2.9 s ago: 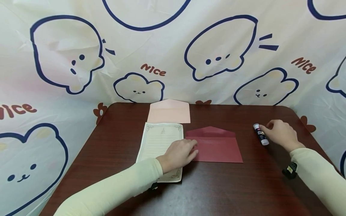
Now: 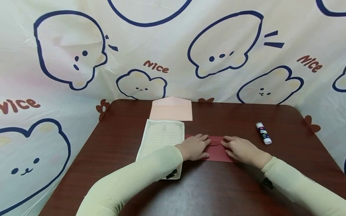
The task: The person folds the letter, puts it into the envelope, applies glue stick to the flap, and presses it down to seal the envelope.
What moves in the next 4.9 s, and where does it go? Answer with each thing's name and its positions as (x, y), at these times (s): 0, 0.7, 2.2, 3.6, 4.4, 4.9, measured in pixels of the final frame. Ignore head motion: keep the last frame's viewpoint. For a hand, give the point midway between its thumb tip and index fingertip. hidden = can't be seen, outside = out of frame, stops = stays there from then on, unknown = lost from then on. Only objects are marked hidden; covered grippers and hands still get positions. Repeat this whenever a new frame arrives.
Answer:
left hand: (206, 148) (213, 151) (200, 149) (198, 149) stops
right hand: (220, 148) (220, 148) (203, 150) (224, 149) (224, 148) (223, 151)

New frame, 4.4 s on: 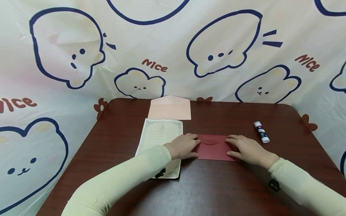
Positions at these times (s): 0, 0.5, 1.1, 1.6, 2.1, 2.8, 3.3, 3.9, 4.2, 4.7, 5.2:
dark red envelope: (210, 147) (211, 147) (210, 147) (214, 143) (215, 135) (217, 126) (216, 120) (215, 116) stops
left hand: (196, 148) (196, 151) (196, 161) (200, 157) (203, 147) (202, 136) (201, 129) (200, 125) (200, 124) (199, 124) (191, 125)
right hand: (223, 147) (222, 150) (217, 162) (220, 157) (221, 147) (220, 136) (219, 129) (218, 125) (218, 125) (218, 124) (213, 128)

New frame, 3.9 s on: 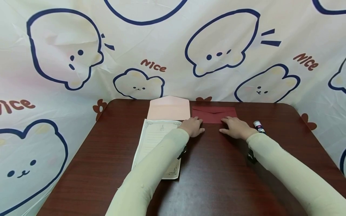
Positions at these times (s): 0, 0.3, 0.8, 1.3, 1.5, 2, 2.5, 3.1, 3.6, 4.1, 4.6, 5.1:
white letter paper: (152, 143) (152, 143) (152, 143) (152, 143) (152, 143) (152, 143) (152, 143) (152, 143) (152, 143) (152, 143) (152, 143) (159, 150)
left hand: (200, 125) (200, 124) (199, 123) (190, 125) (187, 128) (184, 136) (176, 140) (164, 139) (156, 136) (147, 132) (139, 134) (140, 140)
right hand: (217, 125) (217, 124) (217, 123) (213, 128) (210, 131) (201, 138) (196, 145) (190, 148) (190, 147) unknown

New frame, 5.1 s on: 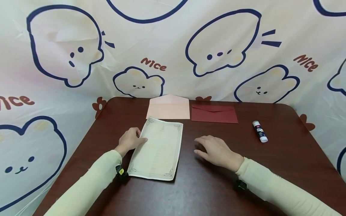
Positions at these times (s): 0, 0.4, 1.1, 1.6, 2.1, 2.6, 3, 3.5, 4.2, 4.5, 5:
white letter paper: (158, 148) (160, 148) (175, 144) (186, 143) (191, 144) (192, 143) (194, 138) (198, 153) (195, 168) (192, 153) (191, 139)
left hand: (139, 138) (142, 134) (155, 131) (165, 132) (169, 137) (169, 137) (169, 136) (168, 140) (186, 153) (182, 144) (176, 132)

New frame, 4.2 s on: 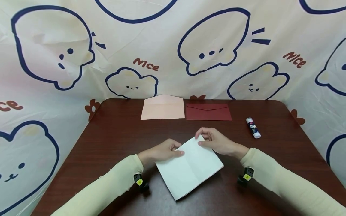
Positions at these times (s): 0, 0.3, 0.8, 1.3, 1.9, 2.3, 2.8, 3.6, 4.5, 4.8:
white letter paper: (190, 166) (187, 152) (185, 138) (190, 136) (193, 148) (192, 153) (196, 158) (191, 142) (194, 141) (194, 141)
left hand: (181, 153) (177, 143) (171, 132) (175, 134) (176, 140) (176, 142) (184, 151) (179, 145) (172, 136) (161, 127)
right hand: (193, 140) (202, 124) (197, 135) (197, 135) (199, 137) (197, 139) (195, 136) (194, 140) stops

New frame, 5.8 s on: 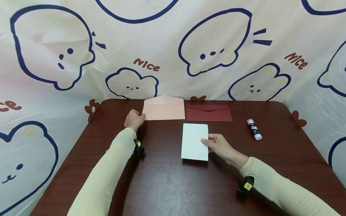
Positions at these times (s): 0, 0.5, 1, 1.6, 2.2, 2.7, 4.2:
white letter paper: (195, 142) (194, 142) (194, 142) (195, 141) (196, 141) (197, 140) (203, 134)
light pink envelope: (164, 108) (164, 108) (163, 109) (159, 116) (157, 113) (159, 116) (182, 138)
left hand: (138, 115) (141, 118) (141, 120) (129, 114) (138, 113) (142, 112) (165, 125)
right hand: (197, 140) (195, 140) (196, 140) (197, 140) (198, 140) (199, 138) (205, 131)

